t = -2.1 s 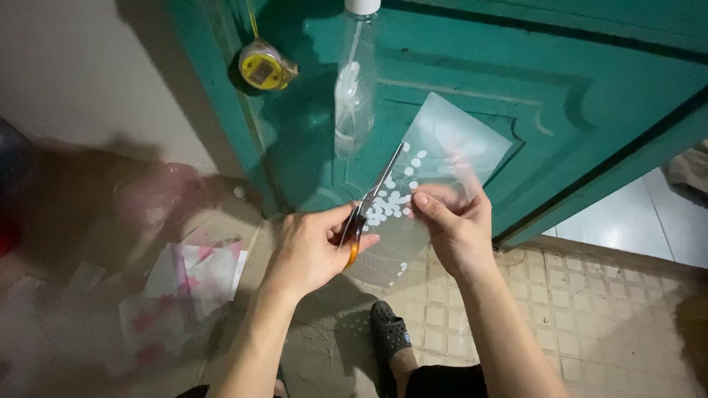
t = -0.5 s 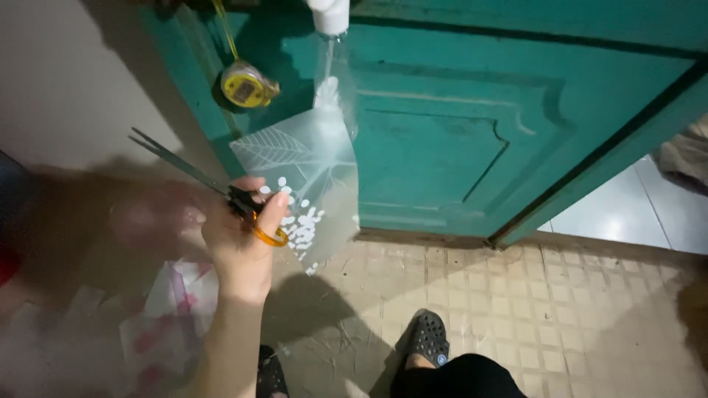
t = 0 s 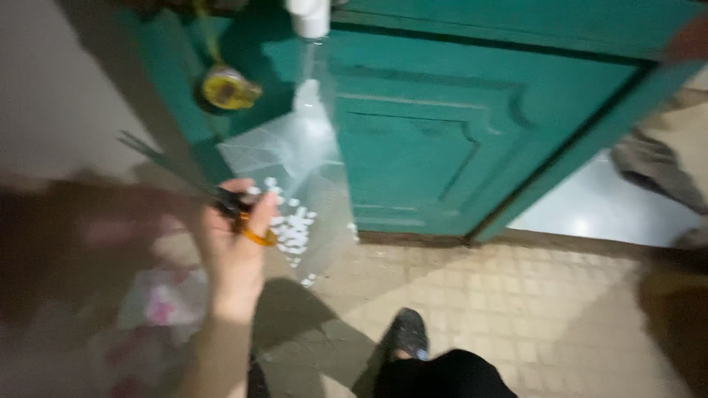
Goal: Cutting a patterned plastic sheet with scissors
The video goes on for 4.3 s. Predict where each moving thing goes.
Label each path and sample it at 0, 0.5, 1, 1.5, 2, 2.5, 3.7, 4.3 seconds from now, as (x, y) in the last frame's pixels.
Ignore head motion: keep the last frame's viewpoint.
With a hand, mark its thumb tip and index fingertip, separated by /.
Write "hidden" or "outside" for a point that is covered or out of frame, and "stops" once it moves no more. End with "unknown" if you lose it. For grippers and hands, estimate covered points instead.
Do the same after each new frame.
orange-handled scissors: (214, 195) (230, 188) (302, 209) (268, 199) (294, 198) (259, 201) (243, 203) (230, 198)
frosted patterned plastic sheet: (299, 190) (303, 176) (362, 243) (382, 217) (387, 211) (347, 211) (370, 217) (359, 208)
left hand: (279, 191)/(257, 182) (285, 191)/(263, 178) (344, 236)/(328, 207) (324, 217)/(312, 197) (329, 223)/(318, 200) (313, 218)/(298, 200) (291, 228)/(281, 206) (279, 219)/(269, 200)

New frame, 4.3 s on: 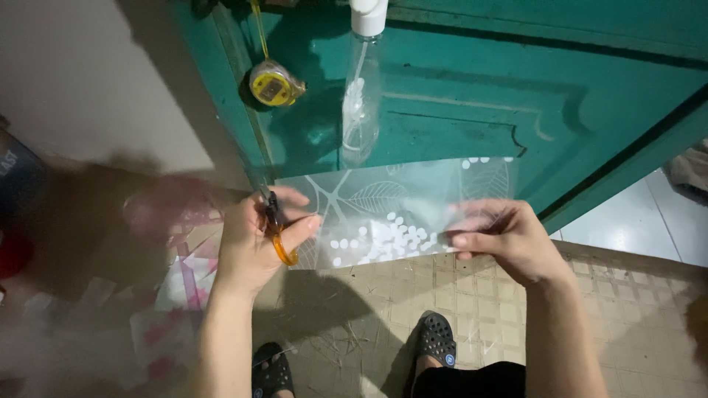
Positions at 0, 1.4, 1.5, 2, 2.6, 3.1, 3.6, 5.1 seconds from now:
orange-handled scissors: (268, 197) (230, 207) (213, 204) (329, 224) (263, 210) (254, 207) (287, 211) (279, 209)
frosted patterned plastic sheet: (396, 213) (401, 202) (422, 202) (428, 265) (424, 236) (409, 240) (398, 245) (404, 232)
left hand: (315, 221)/(305, 201) (280, 216)/(254, 207) (270, 201)/(247, 199) (360, 246)/(355, 202) (336, 232)/(318, 212) (336, 228)/(314, 210) (356, 222)/(334, 209) (359, 234)/(329, 211)
right hand: (456, 238)/(455, 213) (464, 207)/(493, 210) (470, 204)/(502, 201) (485, 240)/(523, 224) (509, 222)/(530, 159) (490, 212)/(507, 155) (411, 225)/(403, 228) (416, 230)/(430, 200)

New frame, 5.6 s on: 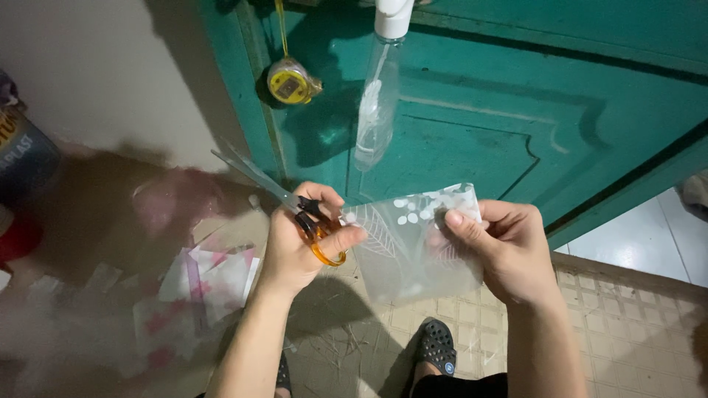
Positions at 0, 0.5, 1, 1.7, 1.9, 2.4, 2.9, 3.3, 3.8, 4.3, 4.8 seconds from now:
orange-handled scissors: (294, 203) (295, 196) (324, 206) (303, 205) (311, 210) (319, 206) (315, 205) (317, 208) (297, 209) (400, 238) (399, 237)
frosted patterned plastic sheet: (418, 241) (428, 184) (402, 202) (393, 209) (403, 207) (398, 199) (414, 186) (446, 170) (490, 150) (567, 139) (553, 143)
left hand: (367, 234)/(341, 207) (348, 214)/(337, 196) (382, 234)/(371, 215) (367, 230)/(344, 224) (369, 238)/(348, 229) (363, 227)/(345, 217) (363, 220)/(345, 211) (379, 220)/(351, 213) (370, 216)/(349, 212) (420, 278)/(394, 265) (416, 269)/(393, 261)
right hand: (441, 212)/(441, 225) (446, 212)/(423, 210) (411, 229)/(392, 223) (417, 252)/(421, 178) (459, 206)/(421, 189) (418, 211)/(427, 165) (402, 222)/(407, 200) (411, 220)/(432, 189) (448, 213)/(473, 184) (503, 209)/(528, 184) (491, 217)/(519, 188)

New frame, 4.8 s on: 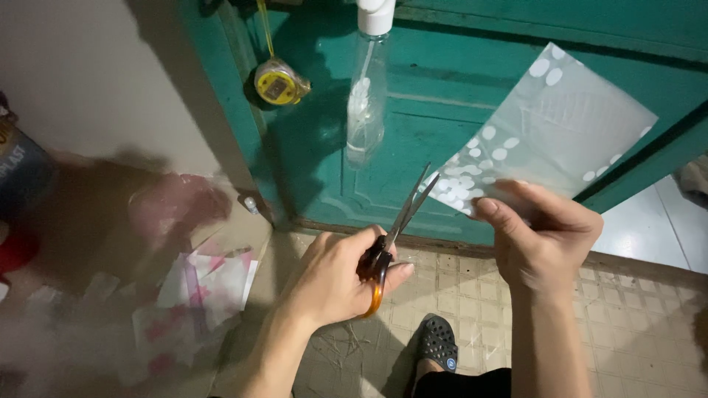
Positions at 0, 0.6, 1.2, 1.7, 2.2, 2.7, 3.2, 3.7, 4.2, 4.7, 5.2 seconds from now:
orange-handled scissors: (391, 238) (386, 237) (384, 239) (383, 239) (383, 239) (364, 228) (371, 231) (314, 211) (295, 239) (291, 267) (295, 250)
frosted patterned plastic sheet: (542, 137) (539, 139) (537, 139) (534, 140) (528, 139) (529, 138) (523, 138) (452, 170) (536, 150) (536, 145) (531, 142)
left hand: (409, 269)/(386, 262) (402, 276)/(373, 265) (401, 269)/(370, 268) (396, 270)/(375, 265) (393, 268)/(382, 263) (388, 261)/(379, 252) (396, 264)/(384, 245) (376, 229)/(357, 210) (404, 260)/(368, 229) (406, 250)/(361, 244) (403, 245)/(365, 236)
right hand: (482, 214)/(510, 184) (484, 208)/(505, 192) (485, 212)/(511, 183) (484, 210)/(506, 188) (484, 208)/(506, 195) (487, 206)/(510, 187) (480, 207)/(503, 181) (420, 230)/(435, 201) (487, 239)/(508, 217) (489, 272)/(531, 213) (476, 251)/(517, 202)

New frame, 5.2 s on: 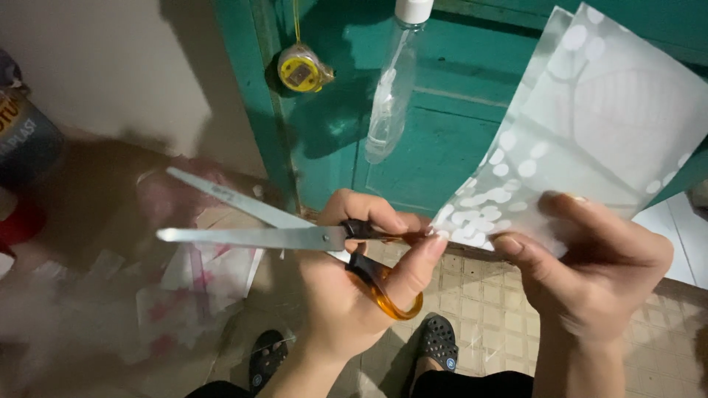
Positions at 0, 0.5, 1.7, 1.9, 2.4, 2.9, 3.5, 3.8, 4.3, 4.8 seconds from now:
orange-handled scissors: (325, 238) (322, 221) (434, 236) (431, 235) (428, 236) (427, 235) (384, 210) (331, 192) (339, 203) (384, 222)
frosted patterned plastic sheet: (575, 142) (540, 143) (590, 136) (587, 136) (587, 133) (585, 132) (525, 155) (476, 176) (455, 188) (495, 226)
left hand: (437, 240)/(397, 228) (418, 226)/(385, 223) (450, 275)/(408, 276) (446, 275)/(410, 274) (444, 272)/(408, 273) (444, 267)/(410, 273) (429, 242)/(415, 235) (397, 212)/(381, 198) (411, 220)/(386, 206) (437, 253)/(410, 229)
right hand: (500, 251)/(546, 205) (478, 257)/(538, 177) (512, 225)/(575, 171) (512, 224)/(574, 172) (512, 225)/(575, 169) (512, 225)/(573, 169) (486, 237)/(526, 171) (461, 253)/(506, 152) (449, 264)/(468, 184) (484, 248)/(500, 208)

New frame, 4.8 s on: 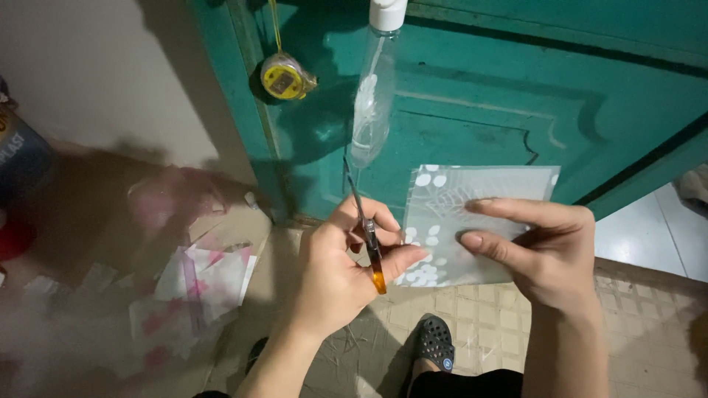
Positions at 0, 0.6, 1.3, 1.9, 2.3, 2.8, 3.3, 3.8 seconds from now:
orange-handled scissors: (366, 226) (367, 222) (395, 229) (407, 229) (407, 229) (396, 227) (336, 197) (319, 203)
frosted patterned plastic sheet: (476, 226) (487, 209) (490, 196) (482, 196) (479, 193) (479, 193) (452, 218) (427, 233)
left hand: (420, 254)/(392, 232) (416, 249)/(391, 228) (405, 264)/(404, 240) (425, 271)/(396, 254) (425, 271)/(396, 255) (413, 264)/(402, 240) (378, 217)/(372, 206) (384, 219)/(360, 207)
right hand: (467, 247)/(481, 208) (473, 228)/(492, 194) (480, 208)/(501, 183) (476, 211)/(499, 182) (477, 207)/(497, 177) (474, 206)/(517, 154) (450, 225)/(477, 160) (427, 240)/(434, 180)

